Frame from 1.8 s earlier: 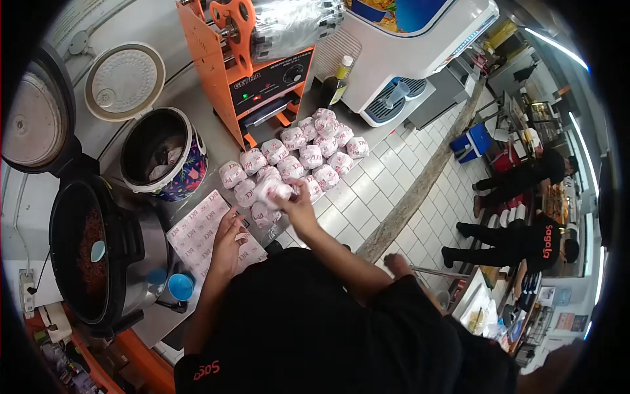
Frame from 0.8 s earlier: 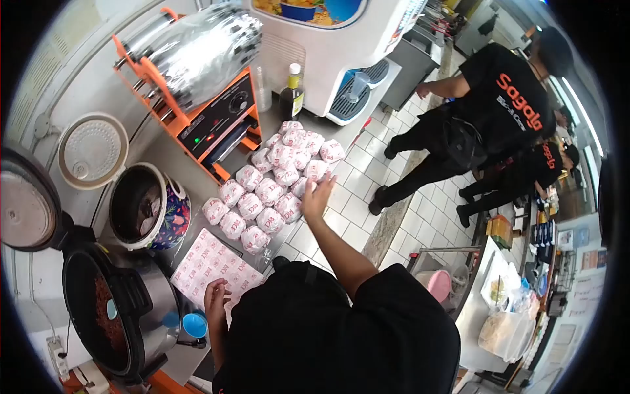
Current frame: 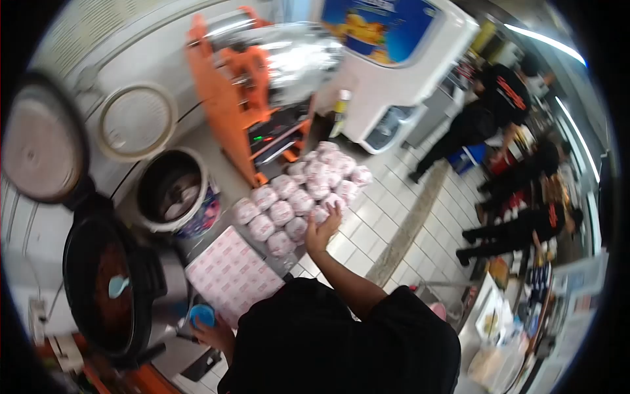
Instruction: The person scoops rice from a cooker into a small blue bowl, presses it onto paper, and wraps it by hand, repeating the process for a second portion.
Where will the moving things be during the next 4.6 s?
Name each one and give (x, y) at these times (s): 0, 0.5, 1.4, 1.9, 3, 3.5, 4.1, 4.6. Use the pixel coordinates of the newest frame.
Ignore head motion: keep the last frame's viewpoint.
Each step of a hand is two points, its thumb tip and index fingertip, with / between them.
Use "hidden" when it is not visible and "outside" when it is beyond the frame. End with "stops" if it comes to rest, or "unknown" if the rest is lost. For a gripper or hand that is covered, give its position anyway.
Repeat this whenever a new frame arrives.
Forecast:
small blue bowl: (202, 317) (183, 359) (90, 363) (90, 363) (82, 358) (74, 325) (75, 322) (70, 330)
light teal rice paddle: (117, 286) (109, 292) (107, 276) (128, 307) (126, 307) (88, 284) (75, 280) (133, 312)
portion of red rice: hidden hidden hidden hidden (113, 321) (73, 299) (74, 317) (69, 327)
left hand: (215, 313)/(193, 317) (199, 359)/(176, 362) (98, 374)/(94, 367) (94, 377)/(92, 364) (79, 371)/(79, 353) (65, 329)/(72, 318) (66, 328)/(68, 314) (63, 338)/(63, 325)
right hand: (311, 213)/(329, 203) (109, 299)/(107, 294) (94, 283)/(101, 280) (121, 311)/(120, 310) (111, 313)/(120, 312) (66, 286)/(75, 282) (71, 295)/(81, 293) (123, 318)/(130, 313)

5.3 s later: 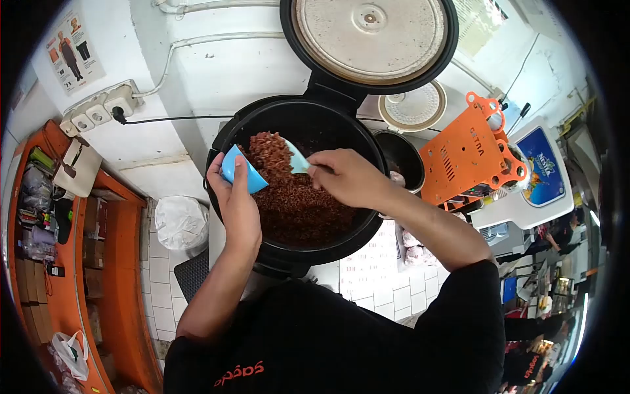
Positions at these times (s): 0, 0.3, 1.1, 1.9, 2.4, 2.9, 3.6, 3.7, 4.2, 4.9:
small blue bowl: (242, 170) (254, 174) (257, 169) (236, 168) (248, 168) (258, 173) (377, 252) (375, 252) (293, 243) (225, 241)
light teal rice paddle: (294, 159) (273, 178) (266, 148) (242, 147) (240, 158) (268, 188) (268, 188) (268, 188) (268, 188) (300, 174)
portion of red rice: (261, 158) (253, 163) (241, 162) (220, 158) (222, 160) (225, 163) hidden hidden hidden hidden
left hand: (232, 158)/(224, 154) (241, 154)/(233, 153) (231, 149)/(255, 147) (204, 152)/(232, 144) (224, 148)/(244, 145) (227, 169)/(254, 151) (305, 220)/(297, 197) (306, 224)/(300, 202) (266, 219)/(282, 200) (194, 269)/(194, 226)
right hand: (309, 173)/(308, 175) (298, 207)/(296, 202) (309, 171)/(299, 155) (289, 175)/(273, 160) (285, 181)/(272, 168) (293, 182)/(285, 151) (369, 257)/(385, 244) (367, 258)/(386, 245) (329, 194)/(334, 183) (309, 171)/(315, 172)

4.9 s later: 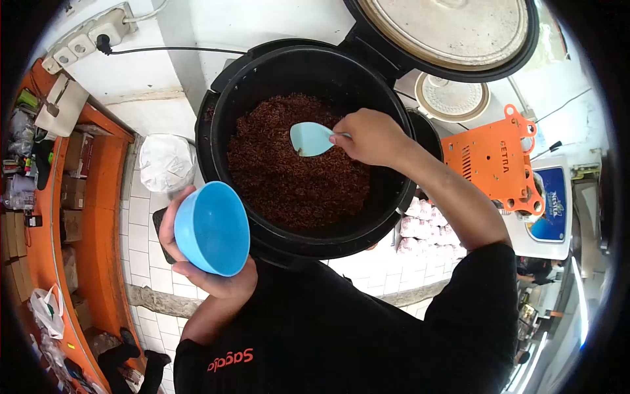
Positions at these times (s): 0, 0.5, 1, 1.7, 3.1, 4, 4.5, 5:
small blue bowl: (213, 229) (211, 226) (236, 150) (234, 127) (292, 128) (296, 135) (299, 136) (279, 126)
light teal rice paddle: (316, 139) (285, 167) (323, 145) (312, 168) (358, 124) (321, 112) (319, 102) (278, 121)
portion of red rice: hidden hidden (304, 122) (240, 130) (328, 133) (304, 139) (312, 136) (291, 128)
left hand: (169, 270)/(172, 201) (164, 267)/(174, 198) (187, 154)/(197, 128) (184, 126)/(218, 106) (285, 109)/(270, 94) (272, 97)/(297, 98) (277, 112)/(286, 95) (252, 102)/(255, 91)
right hand: (331, 139)/(336, 142) (280, 166)/(283, 169) (348, 129)/(345, 142) (333, 167)/(334, 165) (393, 138)/(385, 148) (379, 161)/(372, 130) (371, 150)/(361, 125) (332, 175)/(313, 146)

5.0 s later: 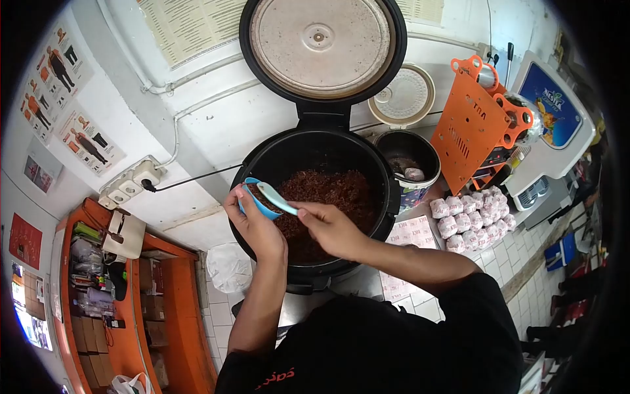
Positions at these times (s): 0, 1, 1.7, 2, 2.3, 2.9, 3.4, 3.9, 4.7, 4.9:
small blue bowl: (260, 199) (265, 202) (254, 214) (247, 295) (300, 322) (373, 275) stops
light teal rice paddle: (276, 198) (281, 180) (326, 199) stops
pink printed wrapping paper: (411, 251) (411, 251) (411, 251) (411, 251) (411, 251) (411, 251) (416, 257) (414, 263) stops
portion of red rice: (263, 197) (265, 200) (253, 213) (247, 295) (300, 321) (372, 276) stops
left hand: (237, 193)/(241, 187) (239, 187)/(259, 182) (268, 236)/(249, 199) (270, 320)/(223, 268) (313, 343)/(284, 300) (383, 281)/(365, 268) (407, 248)/(407, 229) (404, 252)/(410, 247) (408, 277)/(414, 256) (417, 282)/(416, 258)
right hand: (299, 212)/(287, 202) (304, 192)/(293, 178) (359, 180)/(365, 177) (442, 226)/(439, 234) (427, 237)/(429, 229) (415, 234)/(416, 221) (421, 234)/(415, 224) (439, 247)/(435, 244) (439, 255)/(446, 226) (432, 263)/(441, 239)

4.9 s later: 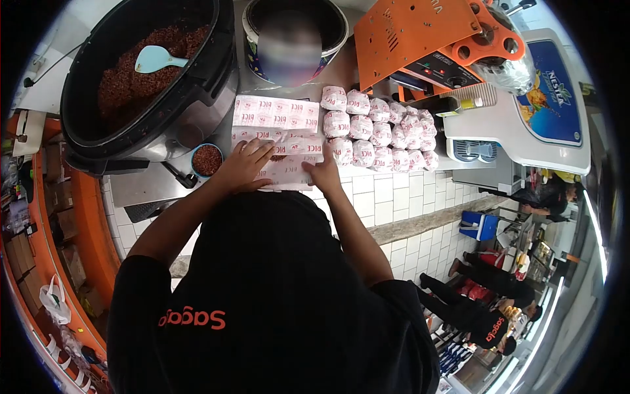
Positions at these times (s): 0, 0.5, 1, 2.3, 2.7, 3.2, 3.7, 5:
small blue bowl: (207, 161) (207, 161) (207, 161) (207, 161) (207, 161) (207, 161) (210, 162) (271, 133)
pink printed wrapping paper: (280, 160) (282, 157) (280, 141) (280, 143) (310, 137) (312, 140) (412, 128) (398, 124)
left hand: (268, 180)/(273, 149) (268, 158)/(272, 150) (258, 138)/(262, 122) (261, 141)/(270, 131) (286, 129)/(292, 114) (311, 131)/(314, 126) (218, 167)/(196, 152) (257, 170)/(248, 140)
right hand: (302, 162)/(326, 137) (299, 149)/(310, 129) (300, 135)/(304, 129) (293, 145)/(294, 146) (291, 139)/(311, 127) (316, 144)/(320, 130) (402, 122)/(407, 133) (269, 147)/(282, 121)

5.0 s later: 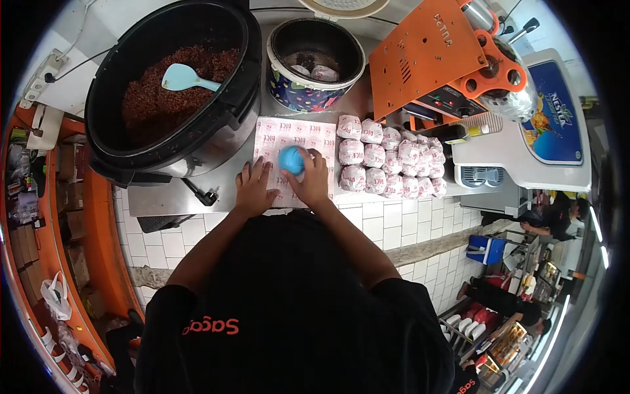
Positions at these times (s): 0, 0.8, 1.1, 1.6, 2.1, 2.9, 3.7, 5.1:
small blue bowl: (291, 160) (231, 182) (226, 179) stops
left hand: (275, 192)/(267, 164) (244, 195)/(221, 166) (257, 186)/(246, 162) (284, 143)/(286, 136) (288, 142)/(296, 137) (292, 150)/(298, 144) (269, 178)/(287, 164) (279, 165)/(285, 155)
right hand: (288, 171)/(302, 147) (321, 143)/(324, 133) (320, 145)/(318, 135) (315, 153)/(318, 142) (321, 143)/(323, 136) (316, 154)/(311, 146) (333, 163)/(336, 147) (312, 163)/(315, 159)

